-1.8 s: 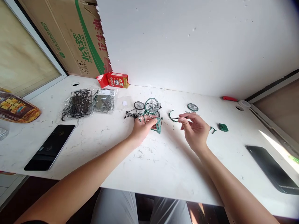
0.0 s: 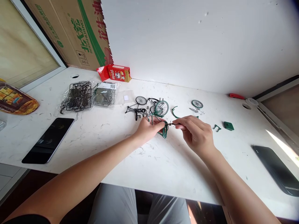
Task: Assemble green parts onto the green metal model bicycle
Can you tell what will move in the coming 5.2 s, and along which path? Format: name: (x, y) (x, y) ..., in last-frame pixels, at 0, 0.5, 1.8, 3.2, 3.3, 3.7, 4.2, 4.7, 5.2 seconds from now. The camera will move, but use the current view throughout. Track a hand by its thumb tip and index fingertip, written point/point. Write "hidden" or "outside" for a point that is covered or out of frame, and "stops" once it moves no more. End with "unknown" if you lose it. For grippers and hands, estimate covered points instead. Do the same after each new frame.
green metal model bicycle: (161, 118) (160, 116) (155, 109) (155, 111) (156, 112) (155, 110) (155, 112) (156, 112) (152, 106)
small black screwdriver: (175, 124) (173, 124) (167, 122) (167, 123) (168, 123) (168, 122) (167, 123) (168, 123) (179, 121)
left hand: (167, 123)/(166, 123) (165, 124)/(164, 122) (160, 116)/(160, 113) (160, 120)/(161, 116) (161, 120)/(161, 116) (159, 118)/(160, 114) (159, 120)/(160, 116) (160, 120)/(160, 116) (160, 114)/(154, 110)
right hand: (178, 124)/(173, 126) (176, 123)/(180, 130) (167, 124)/(169, 126) (169, 125)/(172, 134) (169, 124)/(172, 135) (168, 125)/(168, 126) (168, 126)/(168, 130) (171, 121)/(167, 134) (177, 117)/(177, 124)

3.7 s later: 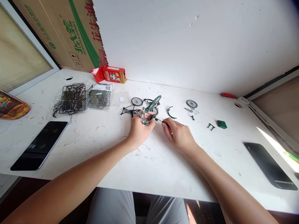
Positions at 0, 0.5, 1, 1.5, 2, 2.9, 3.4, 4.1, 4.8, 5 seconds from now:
green metal model bicycle: (150, 111) (150, 112) (152, 112) (148, 107) (154, 109) (156, 114) (153, 114) (153, 113) (156, 116) (159, 119)
small black screwdriver: (163, 122) (162, 123) (163, 123) (175, 120) (171, 129) (164, 136) stops
small green plastic part: (192, 118) (192, 118) (192, 118) (192, 118) (192, 118) (192, 118) (192, 118) (192, 118) (189, 115) (175, 117)
left hand: (155, 118)/(155, 114) (155, 120)/(155, 116) (156, 121)/(156, 116) (155, 115)/(149, 110) (162, 119)/(155, 112) (162, 122)/(162, 116) (163, 119)/(157, 117) (161, 117)/(159, 115) (165, 126)/(162, 119) (168, 131)/(165, 124)
right hand: (164, 125)/(163, 126) (164, 126)/(163, 130) (165, 121)/(163, 134) (172, 117)/(173, 124) (167, 121)/(163, 122) (164, 124)/(166, 121) (195, 107)/(189, 107) (201, 117)/(192, 112) (190, 113)/(188, 115) (178, 114)/(176, 115)

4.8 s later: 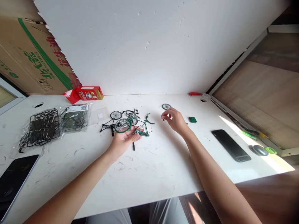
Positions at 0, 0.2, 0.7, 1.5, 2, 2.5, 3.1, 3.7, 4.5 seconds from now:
green metal model bicycle: (131, 126) (135, 129) (136, 129) (122, 119) (125, 120) (125, 120) (134, 122) (140, 128) (140, 127)
small green plastic part: (164, 118) (149, 124) hidden hidden hidden hidden hidden hidden hidden
left hand: (140, 134)/(138, 128) (144, 138)/(142, 131) (145, 140)/(145, 134) (127, 122)/(128, 121) (130, 124)/(130, 121) (130, 125)/(130, 121) (136, 130)/(136, 125) (140, 135)/(142, 130) (139, 134)/(141, 129)
right hand: (163, 116)/(162, 119) (150, 121)/(149, 122) (140, 132)/(138, 132) (148, 124)/(151, 129) (176, 115)/(170, 115) (184, 113)/(178, 111) (174, 114)/(172, 114) (172, 114)/(170, 115) (183, 114)/(178, 112)

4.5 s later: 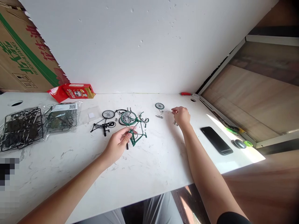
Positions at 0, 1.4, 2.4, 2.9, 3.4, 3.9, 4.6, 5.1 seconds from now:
green metal model bicycle: (134, 125) (132, 126) (137, 127) (132, 125) (132, 128) (133, 134) stops
left hand: (132, 132)/(135, 128) (131, 129)/(135, 126) (134, 132)/(136, 127) (131, 129)/(129, 124) (132, 130)/(130, 126) (132, 130)/(125, 124) (132, 131)/(127, 126) (131, 130)/(129, 125)
right hand: (175, 113)/(171, 111) (171, 112)/(171, 115) (169, 107)/(166, 107) (139, 126)/(136, 128) (137, 128)/(131, 130) (136, 128)/(133, 130) stops

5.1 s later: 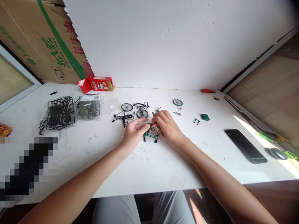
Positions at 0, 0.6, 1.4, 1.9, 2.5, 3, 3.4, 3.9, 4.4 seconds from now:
right hand: (154, 123)/(152, 125) (153, 123)/(153, 123) (153, 123)/(153, 124) (151, 125)/(153, 125) (151, 125)/(152, 125) (152, 125)/(152, 126) (153, 126)/(153, 128) (150, 129)/(151, 130) (152, 129)/(150, 126)

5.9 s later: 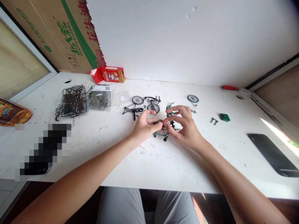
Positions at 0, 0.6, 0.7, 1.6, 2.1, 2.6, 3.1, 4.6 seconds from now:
green metal model bicycle: (165, 125) (162, 118) (157, 114) (155, 111) (166, 124) stops
small black screwdriver: (155, 135) (155, 135) (155, 135) (175, 120) (180, 118) (178, 119) (177, 119) (180, 121)
left hand: (165, 123)/(155, 113) (159, 115)/(148, 109) (155, 111)/(145, 106) (153, 109)/(142, 107) (165, 121)/(155, 115) stops
right hand: (166, 124)/(163, 124) (181, 117)/(177, 118) (174, 123)/(170, 124) (176, 122)/(168, 119) (178, 120)/(177, 118) (177, 121)/(175, 118) (176, 121)/(173, 119) (174, 121)/(180, 125)

